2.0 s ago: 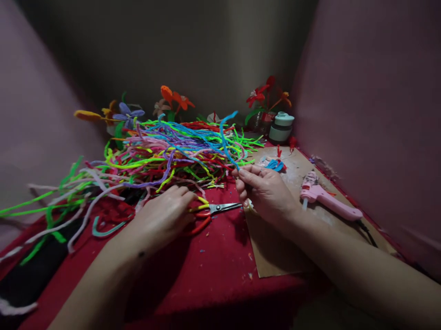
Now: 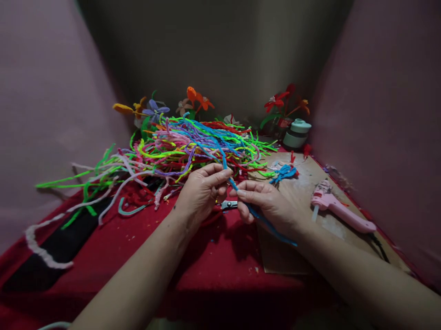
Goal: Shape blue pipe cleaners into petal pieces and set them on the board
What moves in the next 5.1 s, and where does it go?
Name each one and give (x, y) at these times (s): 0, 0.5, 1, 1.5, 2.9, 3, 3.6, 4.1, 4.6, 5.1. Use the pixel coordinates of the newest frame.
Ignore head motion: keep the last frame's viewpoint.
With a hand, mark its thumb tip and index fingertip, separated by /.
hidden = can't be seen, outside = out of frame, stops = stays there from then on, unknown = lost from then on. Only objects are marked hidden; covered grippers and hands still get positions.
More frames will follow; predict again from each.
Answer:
blue pipe cleaner: (234, 184) (233, 185) (234, 186) (234, 185) (252, 165) (252, 166) (246, 171) stops
scissors with red and yellow handles: (226, 205) (226, 205) (226, 205) (226, 205) (207, 190) (209, 190) (214, 187) (216, 187) (216, 189) (217, 192)
left hand: (233, 172)/(226, 173) (233, 171)/(223, 174) (235, 173)/(227, 177) (228, 168)/(217, 177) (200, 195)/(200, 187) (202, 195)/(206, 181) (201, 192)/(206, 179) (199, 193)/(205, 181) (197, 195)/(206, 183) (200, 200)/(209, 186)
right hand: (237, 194)/(237, 200) (238, 195)/(234, 204) (236, 196)/(240, 202) (239, 192)/(241, 193) (259, 174)/(260, 175) (259, 175)/(259, 175) (252, 179)/(250, 179) stops

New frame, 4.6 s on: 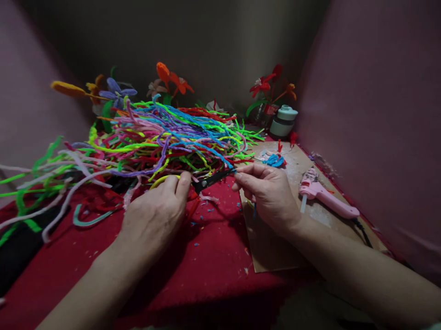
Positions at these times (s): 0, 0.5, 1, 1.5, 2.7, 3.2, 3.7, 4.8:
blue pipe cleaner: (228, 164) (229, 166) (231, 164) (232, 163) (197, 179) (191, 174) (241, 182) (244, 252)
scissors with red and yellow handles: (197, 187) (198, 191) (203, 195) (193, 190) (186, 203) (186, 203) (186, 203) hidden
left hand: (174, 196)/(185, 180) (178, 201)/(190, 183) (189, 207)/(196, 191) (184, 201)/(187, 195) (148, 105)/(146, 104) (127, 103)/(131, 100) (178, 154)/(174, 151) (214, 178)/(208, 186)
right hand: (237, 174)/(236, 176) (237, 175)/(236, 176) (239, 172)/(238, 173) (240, 170)/(239, 173) (214, 197)/(209, 207) (216, 197)/(210, 207) (237, 179)/(200, 208) (221, 193)/(223, 193)

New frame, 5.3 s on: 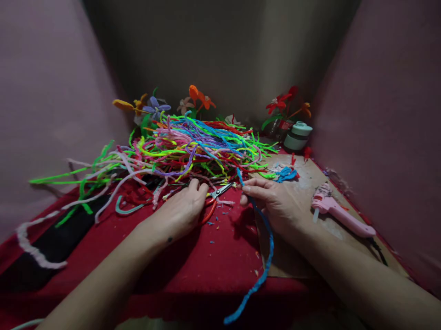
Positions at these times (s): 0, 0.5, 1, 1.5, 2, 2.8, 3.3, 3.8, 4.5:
blue pipe cleaner: (271, 243) (273, 241) (274, 242) (274, 241) (276, 239) (273, 243) (272, 243) (278, 242) (256, 230)
scissors with red and yellow handles: (212, 196) (209, 184) (216, 191) (216, 192) (213, 193) (216, 194) (216, 193) (208, 192) (214, 199)
left hand: (198, 206)/(206, 203) (206, 197)/(213, 181) (202, 196)/(212, 183) (203, 201)/(211, 185) (200, 199)/(211, 186) (202, 201)/(211, 185) (198, 201)/(209, 187) (203, 200)/(208, 189) (217, 138)/(219, 141)
right hand: (244, 188)/(245, 190) (249, 183)/(248, 186) (249, 185)/(246, 185) (248, 186)/(247, 185) (250, 182)/(247, 187) (247, 187)/(245, 183) (247, 188)/(245, 184) (245, 182)/(245, 187) (234, 200)/(231, 211)

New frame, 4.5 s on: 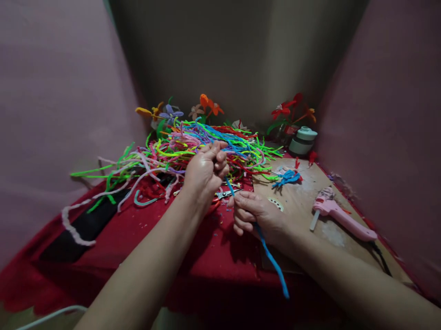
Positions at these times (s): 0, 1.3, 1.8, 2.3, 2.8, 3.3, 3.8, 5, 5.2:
blue pipe cleaner: (254, 223) (220, 150) (217, 155) (220, 168) (221, 168) (230, 159) (237, 154) (233, 160) (233, 160)
scissors with red and yellow handles: (219, 196) (219, 196) (219, 196) (219, 196) (219, 196) (218, 196) (210, 182) (218, 190) (218, 190)
left hand: (222, 142)/(224, 144) (229, 154)/(234, 158) (225, 156)/(227, 160) (223, 161)/(225, 167) (227, 159)/(223, 165) (207, 200)/(212, 200) (204, 190)/(212, 179) (211, 196)/(217, 188) (206, 195)/(215, 184)
right hand: (235, 196)/(233, 205) (237, 191)/(240, 199) (236, 199)/(228, 205) (236, 202)/(226, 205) (234, 201)/(231, 207) (243, 185)/(243, 187) (251, 179)/(247, 180) (248, 183)/(249, 183) (247, 184)/(248, 185)

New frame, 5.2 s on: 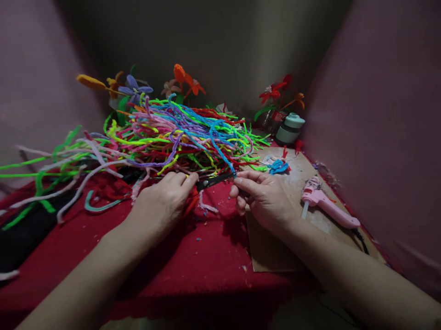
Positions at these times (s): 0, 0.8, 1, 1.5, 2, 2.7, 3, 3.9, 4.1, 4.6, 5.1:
blue pipe cleaner: (218, 149) (225, 142) (209, 154) (162, 112) (240, 168) (233, 171) (238, 156) (222, 154) stops
scissors with red and yellow handles: (200, 186) (197, 190) (174, 192) stops
left hand: (185, 193)/(196, 179) (195, 194)/(199, 182) (214, 164)/(216, 173) (171, 112)/(174, 112) (241, 169)/(237, 165) (242, 173)/(237, 175) (244, 176)/(243, 175) (237, 166)/(231, 173) stops
right hand: (236, 180)/(236, 180) (239, 174)/(238, 176) (226, 192)/(227, 195) (250, 164)/(242, 167) (248, 163)/(238, 173) (233, 183)/(230, 195) (236, 192)/(233, 202) (235, 176)/(237, 179) (236, 178)/(237, 178) (236, 180)/(242, 181) (236, 178)/(235, 179)

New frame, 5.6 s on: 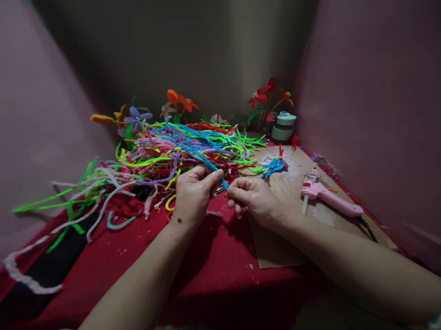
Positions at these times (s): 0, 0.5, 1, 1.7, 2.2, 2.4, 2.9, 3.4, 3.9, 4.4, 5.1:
blue pipe cleaner: (212, 168) (218, 171) (219, 171) (224, 173) (228, 173) (224, 176) (222, 182) (227, 184) (228, 174) (211, 154) (215, 178)
left hand: (224, 172)/(219, 182) (229, 175)/(218, 184) (230, 177)/(221, 185) (229, 175)/(220, 184) (227, 182)/(233, 179) (225, 183)/(226, 186) (223, 194)/(219, 201) (224, 181)/(219, 182) (228, 190)/(217, 196) (213, 165)/(205, 172) (210, 182)/(211, 187)
right hand: (225, 190)/(230, 197) (228, 186)/(228, 192) (228, 190)/(228, 192) (231, 185)/(231, 188) (233, 185)/(233, 188) (231, 189)/(232, 192) (233, 194)/(230, 201) (234, 188)/(230, 193) (230, 195)/(231, 203) (212, 172)/(214, 182) (214, 185)/(216, 194)

